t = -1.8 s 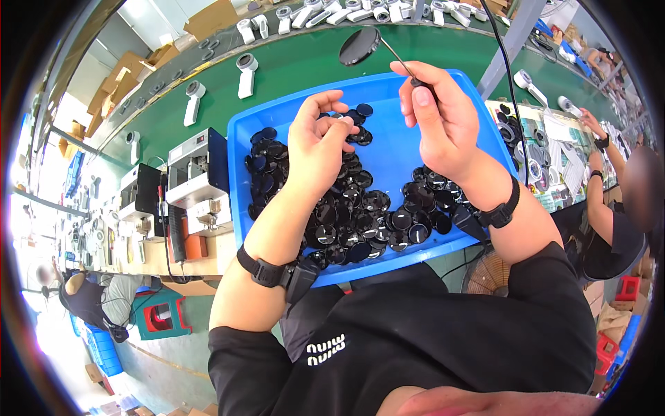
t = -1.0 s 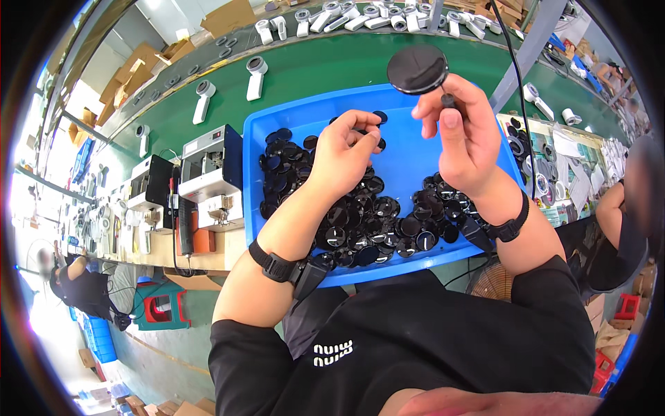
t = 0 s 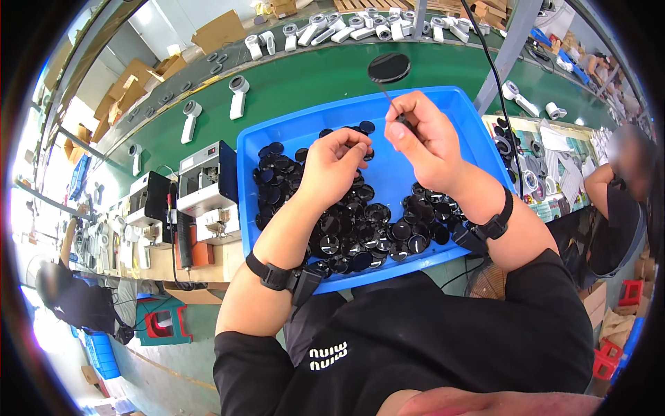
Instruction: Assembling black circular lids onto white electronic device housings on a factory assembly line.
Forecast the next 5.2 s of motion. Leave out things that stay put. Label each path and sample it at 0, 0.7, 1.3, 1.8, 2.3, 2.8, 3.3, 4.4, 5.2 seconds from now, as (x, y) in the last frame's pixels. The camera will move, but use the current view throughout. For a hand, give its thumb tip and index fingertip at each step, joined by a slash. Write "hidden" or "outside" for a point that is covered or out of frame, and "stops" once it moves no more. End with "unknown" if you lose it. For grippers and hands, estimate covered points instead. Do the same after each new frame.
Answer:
small black-handled screwdriver: (398, 113) (395, 116) (404, 118) (406, 124) (405, 135) (400, 142) (398, 105) (402, 99) (388, 120)
black circular lid: (389, 69) (377, 68) (378, 92) (372, 100) (371, 109) (356, 122) (368, 65) (418, 56) (371, 93)
left hand: (364, 145)/(369, 144) (370, 152)/(372, 151) (373, 158)/(375, 157) (376, 161)/(376, 161) (377, 163)/(377, 164) (377, 165)/(377, 165) stops
right hand: (391, 126)/(386, 120) (394, 130)/(387, 122) (396, 137)/(388, 132) (399, 141)/(388, 136) (397, 145)/(387, 139) (395, 149)/(386, 141) (397, 114)/(388, 107) (392, 114)/(386, 112) (381, 127)/(378, 126)

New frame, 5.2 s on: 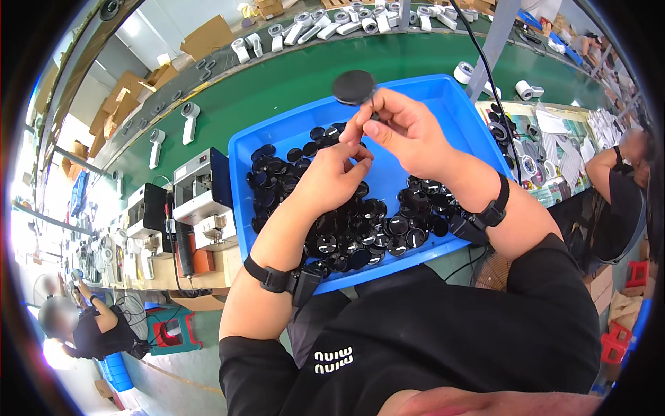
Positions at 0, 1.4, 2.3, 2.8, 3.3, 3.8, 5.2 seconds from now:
small black-handled screwdriver: (374, 113) (377, 122) (384, 124) (386, 139) (385, 125) (407, 108) (409, 115)
black circular lid: (354, 87) (371, 75) (390, 84) (388, 106) (374, 86) (390, 84) (399, 140)
left hand: (368, 164)/(367, 160) (369, 165)/(364, 159) (367, 168)/(361, 163) (369, 173)/(363, 164) (372, 174)/(367, 164) (358, 163)/(352, 155) (343, 143)/(345, 135)
right hand: (367, 122)/(364, 121) (370, 140)/(364, 138) (372, 146)/(368, 144) (377, 154)/(367, 145) (375, 137)/(370, 136) (376, 112)/(368, 110) (408, 121)/(409, 117)

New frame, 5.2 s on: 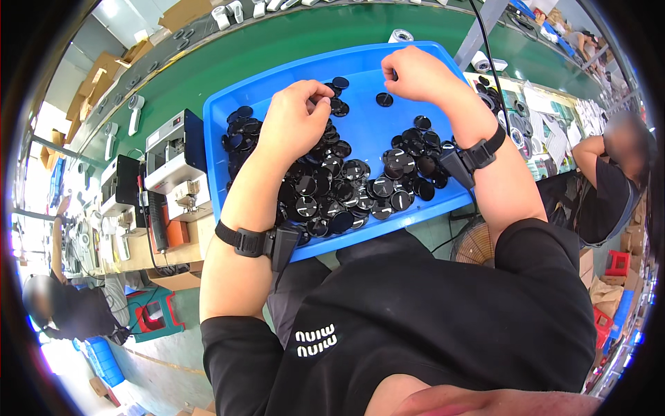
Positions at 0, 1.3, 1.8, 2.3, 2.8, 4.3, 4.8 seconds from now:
black circular lid: (384, 100) (384, 98) (384, 107) (390, 96) (361, 111) hidden (358, 104)
white device housing with handle: (401, 37) (401, 37) (401, 37) (401, 37) (401, 37) (317, 70) (313, 100)
left hand: (326, 101)/(327, 93) (332, 105)/(332, 98) (334, 106)/(333, 99) (335, 109)/(334, 102) (332, 110)/(332, 103) (338, 76)/(311, 37) (283, 62)/(302, 47)
right hand: (394, 83)/(395, 80) (399, 85)/(398, 82) (394, 88)/(393, 86) (393, 88)/(400, 86) (394, 86)/(393, 82) (331, 81)/(328, 39) (359, 115)/(362, 106)

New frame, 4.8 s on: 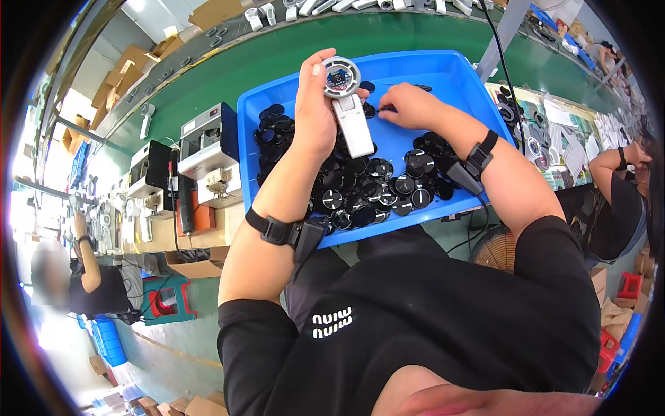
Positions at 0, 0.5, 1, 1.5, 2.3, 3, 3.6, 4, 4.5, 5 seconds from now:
black circular lid: (386, 109) (373, 95) (376, 102) (381, 108) (396, 125) (385, 92) (314, 65) (274, 84) (328, 13) (312, 29)
white device housing with handle: (346, 100) (356, 83) (365, 76) (370, 76) (368, 94) (388, 97) (318, 87) (274, 113) (333, 31) (315, 38)
left hand: (318, 65)/(335, 53) (358, 117)/(336, 42) (381, 127)/(358, 53) (384, 119)/(347, 54) (398, 145)/(358, 66) (368, 97)/(374, 66) (338, 81)/(330, 36) (300, 53)/(330, 44) (335, 61)/(348, 66) (366, 92)/(368, 92)
right hand: (386, 119)/(389, 110) (390, 97)/(382, 87) (394, 108)/(382, 97) (406, 119)/(393, 107) (405, 129)/(406, 115) (395, 106)/(366, 55) (371, 127)/(362, 88) (364, 128)/(358, 117) (378, 37)/(378, 45) (387, 38)/(393, 38)

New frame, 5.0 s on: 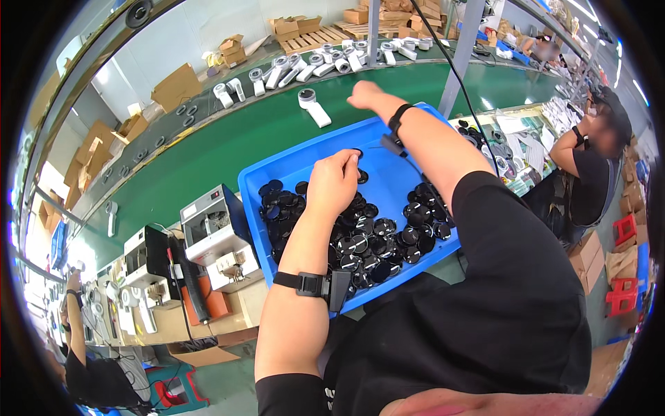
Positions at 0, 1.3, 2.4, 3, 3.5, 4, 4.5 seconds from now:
white device housing with handle: hidden (360, 180) (324, 158) (341, 165) (369, 160) (378, 158) (374, 162)
black circular lid: hidden hidden (363, 170) (378, 114) (374, 184) (384, 184) (381, 190)
left hand: (356, 158)/(357, 158) (336, 143)/(333, 143) (313, 145)/(297, 117) (330, 158)/(321, 120) (391, 188)/(341, 119) (403, 198)/(383, 132) (405, 188)/(378, 135)
right hand: (353, 101)/(357, 99) (355, 175)/(347, 179) (362, 179)/(359, 171) (393, 121)/(388, 119) (399, 181)/(398, 179) (401, 186)/(404, 177) (402, 189)/(407, 175)

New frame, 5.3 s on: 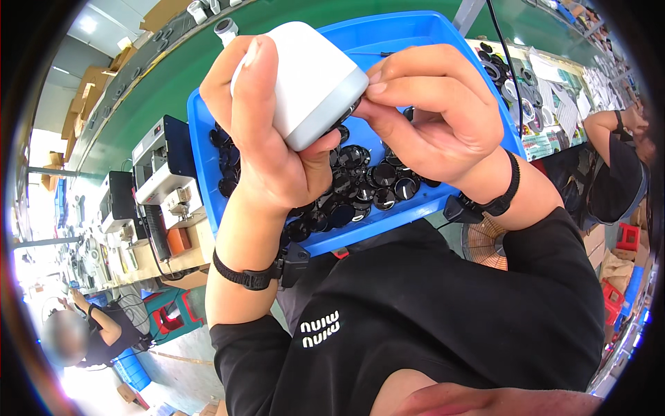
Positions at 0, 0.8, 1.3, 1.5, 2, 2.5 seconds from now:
white device housing with handle: (306, 86) (315, 86) outside outside (267, 21) (267, 21)
black circular lid: (348, 112) (305, 58) hidden hidden hidden (247, 20)
left hand: (349, 129)/(245, 37) (287, 65)/(284, 31) (287, 57)/(246, 29) (309, 72)/(275, 44) (313, 90)/(310, 73) (318, 88)/(320, 71)
right hand: (358, 106)/(370, 92) (331, 85)/(328, 46) outside outside outside (482, 141)/(480, 136)

